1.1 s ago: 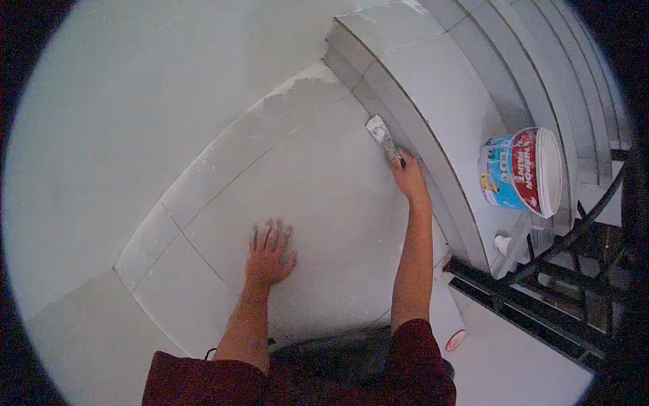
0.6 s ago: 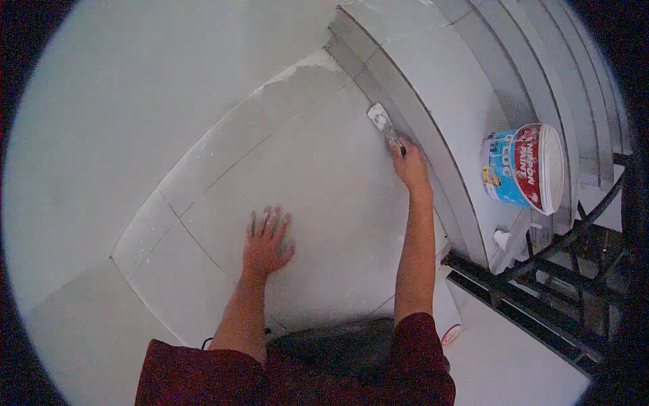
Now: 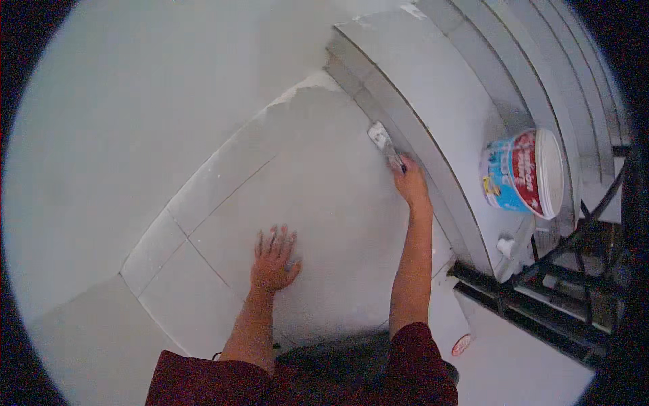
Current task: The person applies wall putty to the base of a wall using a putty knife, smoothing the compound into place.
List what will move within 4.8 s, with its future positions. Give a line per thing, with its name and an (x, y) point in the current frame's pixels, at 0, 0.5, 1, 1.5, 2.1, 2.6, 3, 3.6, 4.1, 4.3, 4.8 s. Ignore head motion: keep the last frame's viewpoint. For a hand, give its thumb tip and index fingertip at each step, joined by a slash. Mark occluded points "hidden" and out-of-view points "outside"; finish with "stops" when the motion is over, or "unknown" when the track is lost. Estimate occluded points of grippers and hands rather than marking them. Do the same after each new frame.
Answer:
metal putty knife with black handle: (387, 147) (391, 154) (395, 154) (392, 153) (387, 147) (394, 158) (391, 155) (388, 155) (387, 155) (391, 158) (371, 131)
right hand: (395, 164)/(403, 159) (390, 173)/(399, 166) (395, 169)/(405, 165) (392, 168)/(403, 165) (390, 163)/(402, 162) (394, 171)/(406, 168) (393, 169)/(402, 168) (392, 169)/(401, 171) (389, 170)/(397, 169) (390, 173)/(399, 172) (373, 145)/(384, 145)

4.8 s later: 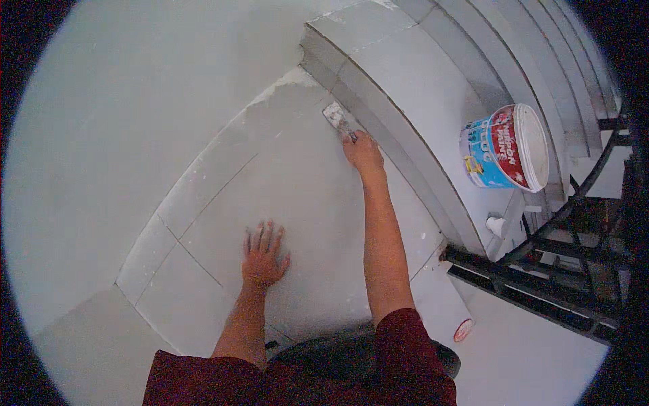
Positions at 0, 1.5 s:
metal putty knife with black handle: (341, 123) (360, 137)
right hand: (344, 137)/(356, 136) (359, 154)/(371, 150)

